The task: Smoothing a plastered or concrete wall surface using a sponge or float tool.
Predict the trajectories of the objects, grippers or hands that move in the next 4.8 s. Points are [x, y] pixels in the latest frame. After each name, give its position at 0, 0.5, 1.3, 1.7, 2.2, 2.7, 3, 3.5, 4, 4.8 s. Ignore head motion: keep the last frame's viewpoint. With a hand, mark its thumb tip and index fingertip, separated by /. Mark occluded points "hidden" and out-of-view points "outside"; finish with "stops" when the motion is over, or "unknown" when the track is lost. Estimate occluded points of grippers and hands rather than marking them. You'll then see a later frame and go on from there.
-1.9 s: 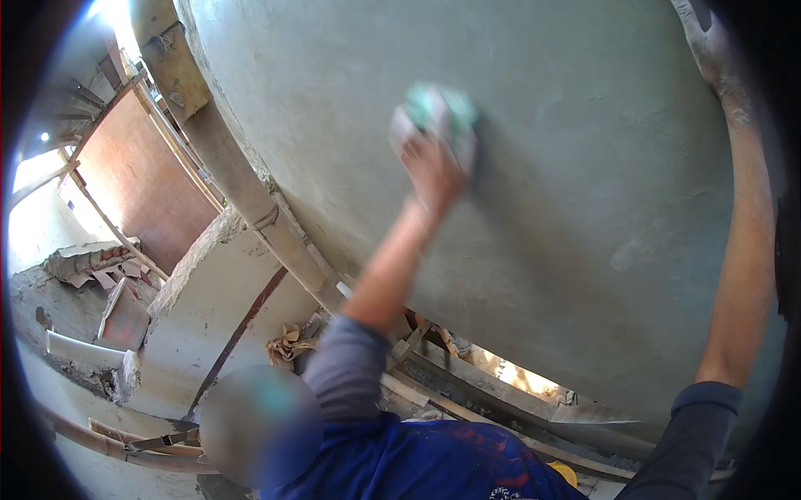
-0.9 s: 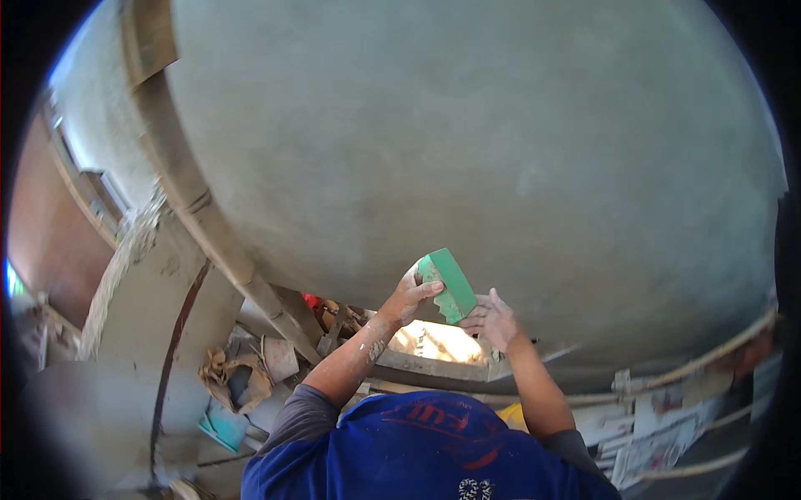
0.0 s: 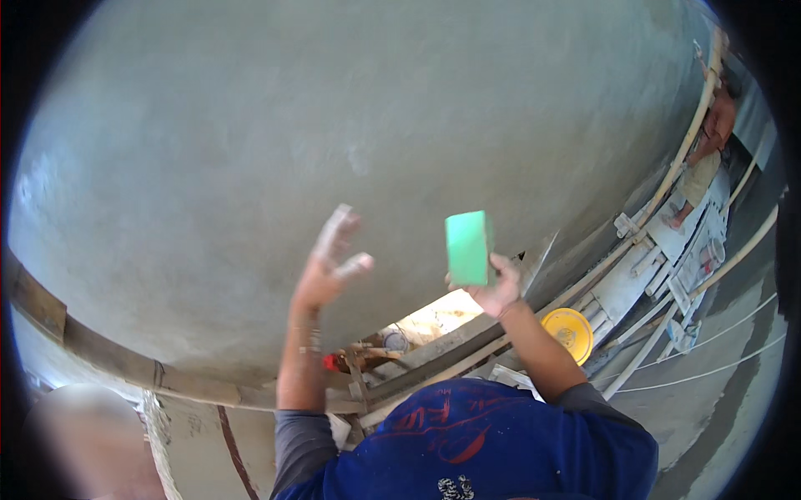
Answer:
green sponge float: [468, 247] [503, 159] [540, 111] [557, 132] [546, 141] [531, 159] [495, 162] [522, 162] [452, 156] [511, 102]
left hand: [368, 259]/[344, 208] [244, 11]/outside [223, 12]/outside unknown
right hand: [493, 253]/[460, 247] [494, 160]/[526, 155] [540, 114]/[563, 107] [549, 128]/[569, 122] [540, 148]/[558, 147] [518, 158]/[538, 150] [493, 168]/[515, 160] [504, 165]/[522, 165] [449, 166]/[477, 145] [502, 108]/[525, 93]

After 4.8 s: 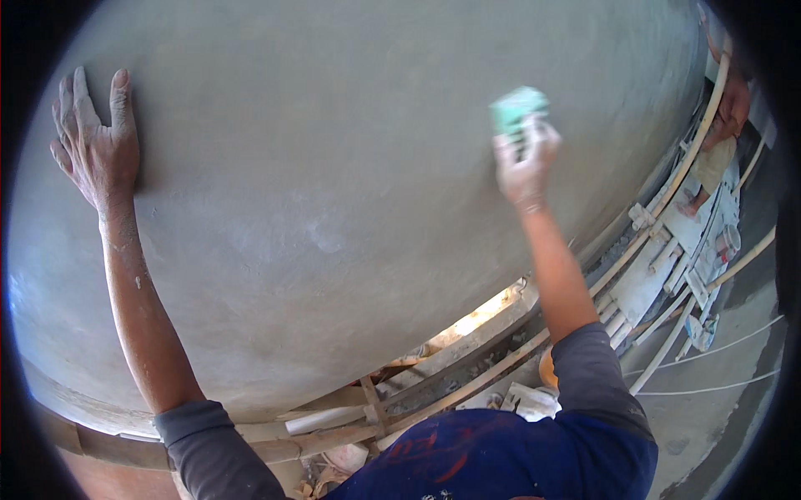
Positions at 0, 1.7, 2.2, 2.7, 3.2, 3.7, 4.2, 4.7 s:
green sponge float: [519, 117] [404, 196] [446, 193] [509, 127] [435, 186] [391, 163] [375, 158] [465, 195]
right hand: [507, 127]/[537, 105] [398, 212]/[432, 185] [430, 204]/[461, 177] [482, 150]/[520, 134] [434, 202]/[469, 182] [395, 182]/[430, 149] [451, 139]/[482, 116] [450, 220]/[476, 202]

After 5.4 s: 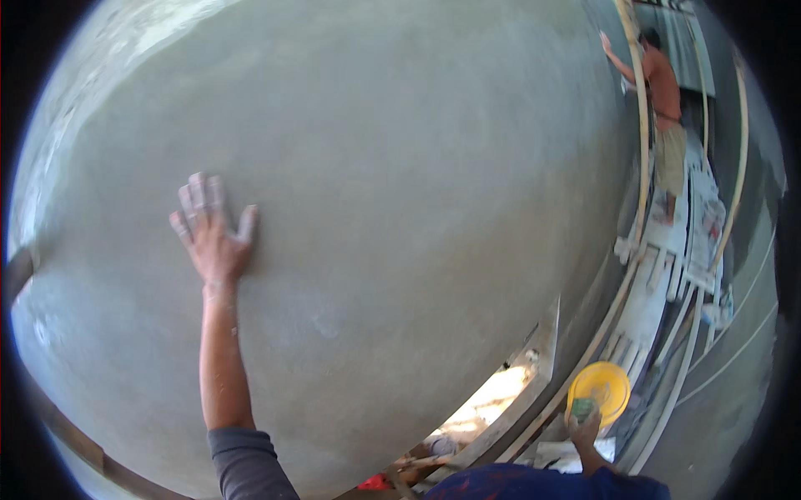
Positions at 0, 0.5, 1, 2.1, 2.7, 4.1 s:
green sponge float: [582, 410] [564, 375] [319, 119] hidden [619, 435] [551, 430]
left hand: [247, 209]/[213, 176] [306, 212]/[294, 171] [170, 277]/[136, 264] [184, 375]/[160, 377] [276, 371]/[233, 373] outside
right hand: [575, 419]/[594, 403] [558, 384]/[575, 362] [326, 140]/[321, 100] [633, 431]/[643, 428] [613, 444]/[631, 424] [547, 433]/[551, 416]

